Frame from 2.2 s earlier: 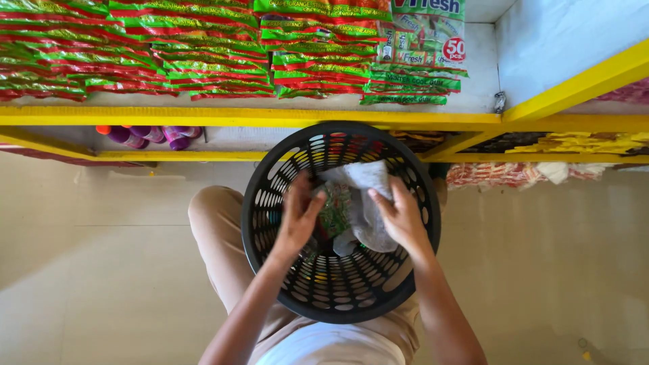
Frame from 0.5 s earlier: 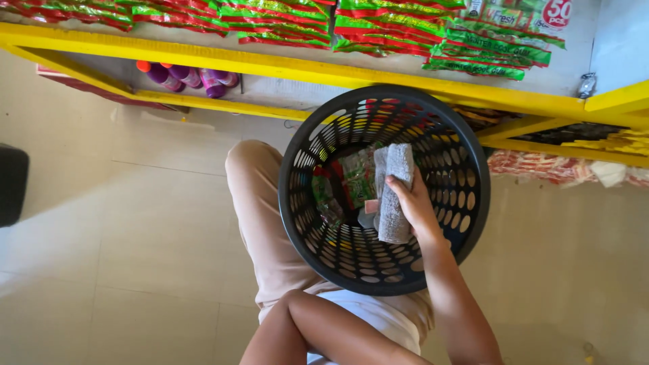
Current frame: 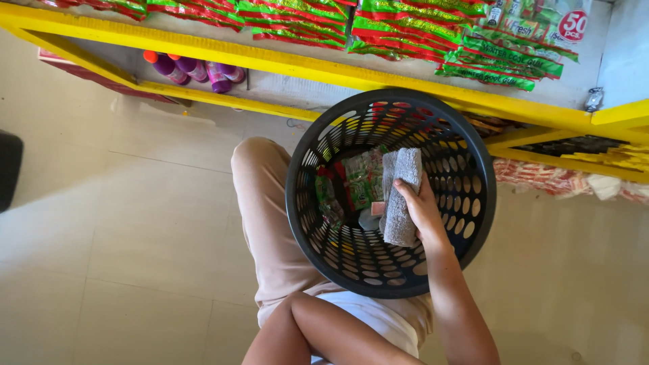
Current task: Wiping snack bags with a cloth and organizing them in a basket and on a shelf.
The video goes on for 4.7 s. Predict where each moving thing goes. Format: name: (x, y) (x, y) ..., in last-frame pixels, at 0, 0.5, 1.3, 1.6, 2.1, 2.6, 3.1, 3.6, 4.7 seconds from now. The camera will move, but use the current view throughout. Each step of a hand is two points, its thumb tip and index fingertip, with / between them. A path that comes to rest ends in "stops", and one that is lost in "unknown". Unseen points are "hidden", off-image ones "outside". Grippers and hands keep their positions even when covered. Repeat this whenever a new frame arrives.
grey cloth: (402, 196) (404, 191) (405, 185) (400, 187) (396, 190) (391, 195) (392, 184) (403, 177) (449, 170)
green and red V Fresh gum bag: (328, 198) (328, 198) (325, 206) (324, 208) (323, 208) (327, 218) (366, 200) (375, 204) (365, 179)
right hand: (397, 181)/(409, 164) (402, 179)/(414, 166) (402, 172)/(424, 150) (397, 175)/(420, 152) (393, 180)/(417, 157) (386, 182)/(408, 158) (391, 175)/(403, 152) (391, 192)/(396, 167) (440, 184)/(445, 174)

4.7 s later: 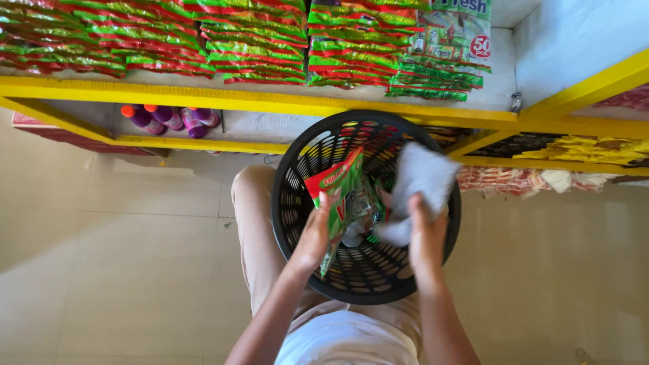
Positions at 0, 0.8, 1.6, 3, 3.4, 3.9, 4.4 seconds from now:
grey cloth: (418, 188) (380, 194) (346, 220) (355, 208) (373, 204) (357, 219) (356, 231)
green and red V Fresh gum bag: (343, 205) (362, 201) (352, 196) (343, 222) (352, 236) (343, 220) (343, 225)
left hand: (322, 198)/(346, 195) (360, 223)/(370, 204) (324, 216)/(343, 197) (322, 222)/(349, 201) (328, 229)/(348, 203) (341, 224)/(359, 225) (328, 225)/(350, 222)
right hand: (411, 201)/(416, 191) (382, 205)/(377, 182) (350, 242)/(350, 211) (352, 224)/(360, 192) (369, 214)/(372, 186) (359, 237)/(359, 208) (364, 241)/(366, 213)

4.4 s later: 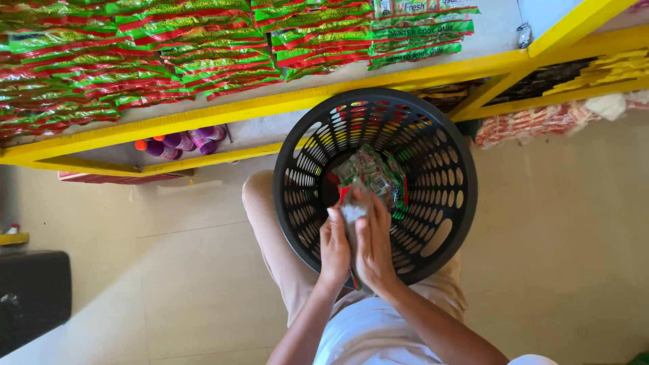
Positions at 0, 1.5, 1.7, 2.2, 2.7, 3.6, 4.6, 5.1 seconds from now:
grey cloth: (353, 212) (363, 199) (355, 213) (371, 207) (387, 211) (357, 195) (347, 203) (342, 232)
green and red V Fresh gum bag: (345, 208) (348, 211) (341, 202) (358, 224) (336, 240) (340, 228) (332, 224) (325, 202)
left hand: (329, 212)/(352, 203) (348, 214)/(365, 210) (337, 210)/(355, 211) (374, 224)/(372, 217) (324, 224)/(332, 227) (334, 230)/(342, 200) (328, 226)/(347, 207) (313, 216)/(318, 186)
right hand: (361, 220)/(361, 191) (367, 212)/(367, 189) (355, 223)/(360, 196) (372, 188)/(365, 180) (404, 180)/(379, 184) (362, 217)/(359, 189) (354, 217)/(351, 186) (348, 246)/(345, 212)

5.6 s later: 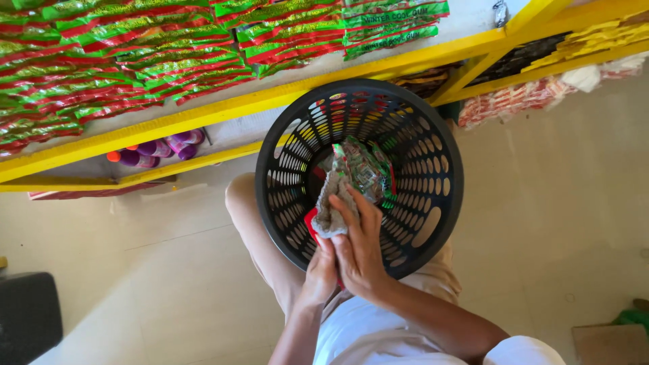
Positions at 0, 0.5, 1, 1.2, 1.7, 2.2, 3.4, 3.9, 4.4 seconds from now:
grey cloth: (331, 208) (325, 201) (342, 208) (336, 199) (323, 195) (323, 207) (336, 192) (329, 198) (317, 207)
green and red V Fresh gum bag: (315, 225) (321, 242) (324, 230) (324, 230) (307, 200) (308, 190) (323, 200) (318, 195) (304, 200)
left hand: (320, 236)/(337, 214) (304, 230)/(308, 194) (331, 250)/(316, 196) (336, 253)/(333, 227) (304, 225)/(328, 206) (304, 223)/(331, 203) (317, 230)/(344, 209) (310, 231)/(339, 209) (296, 240)/(319, 216)
right hand: (337, 229)/(337, 195) (322, 228)/(318, 184) (342, 223)/(335, 199) (340, 214)/(332, 189) (328, 212)/(330, 173) (327, 223)/(328, 196) (342, 210)/(342, 182) (333, 218)/(332, 188) (321, 229)/(320, 199)

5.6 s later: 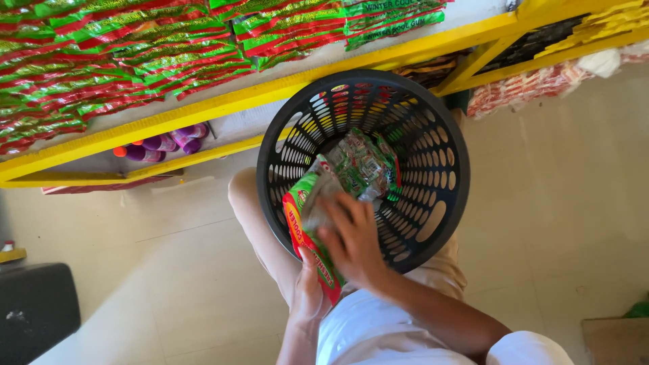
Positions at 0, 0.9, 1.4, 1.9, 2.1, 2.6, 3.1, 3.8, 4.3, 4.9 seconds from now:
grey cloth: (320, 203) (337, 186) (332, 190) (322, 198) (320, 216) (316, 211) (325, 210) (344, 181) (352, 183) (375, 212)
green and red V Fresh gum bag: (307, 221) (329, 230) (323, 227) (330, 221) (325, 196) (324, 191) (326, 193) (331, 221) (336, 221) (335, 225)
left hand: (301, 250)/(330, 237) (315, 251)/(344, 239) (311, 243)/(342, 220) (317, 242)/(346, 219) (308, 238)/(337, 217) (308, 237)/(340, 215) (311, 236)/(342, 214) (311, 242)/(342, 217) (314, 241)/(345, 225) (295, 234)/(331, 215)
right hand: (323, 228)/(322, 199) (339, 208)/(338, 183) (331, 216)/(331, 189) (325, 216)/(318, 189) (324, 238)/(315, 213) (322, 229)/(316, 204) (330, 229)/(327, 204) (342, 203)/(342, 179) (354, 195)/(356, 173) (369, 180)/(365, 177)

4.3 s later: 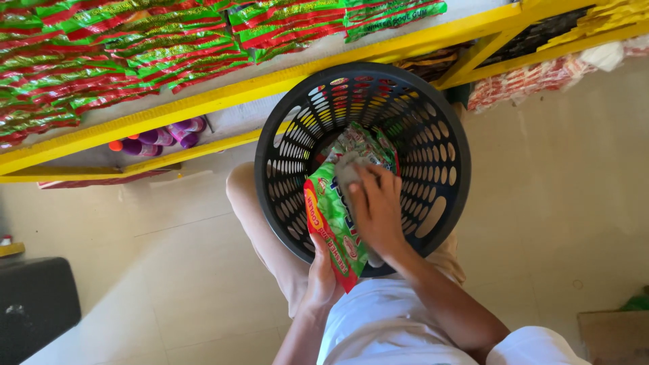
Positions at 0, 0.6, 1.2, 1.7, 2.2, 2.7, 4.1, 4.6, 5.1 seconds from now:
grey cloth: (350, 177) (373, 207) (369, 204) (335, 196) (332, 191) (339, 186) (340, 191) (343, 189) (336, 189)
green and red V Fresh gum bag: (334, 216) (333, 221) (315, 184) (311, 184) (308, 184) (317, 181) (322, 178) (319, 181) (315, 182)
left hand: (311, 236)/(343, 220) (292, 230)/(329, 210) (337, 228)/(335, 215) (317, 221)/(339, 201) (318, 224)/(344, 203) (322, 218)/(354, 199) (322, 222)/(356, 204) (322, 224)/(352, 201) (316, 221)/(350, 202)
right hand: (352, 189)/(353, 168) (367, 175)/(363, 172) (364, 181)/(363, 167) (336, 213)/(336, 183) (333, 212)/(330, 185) (338, 200)/(345, 174) (339, 208)/(348, 185) (342, 207)/(352, 187) (336, 208)/(345, 188)

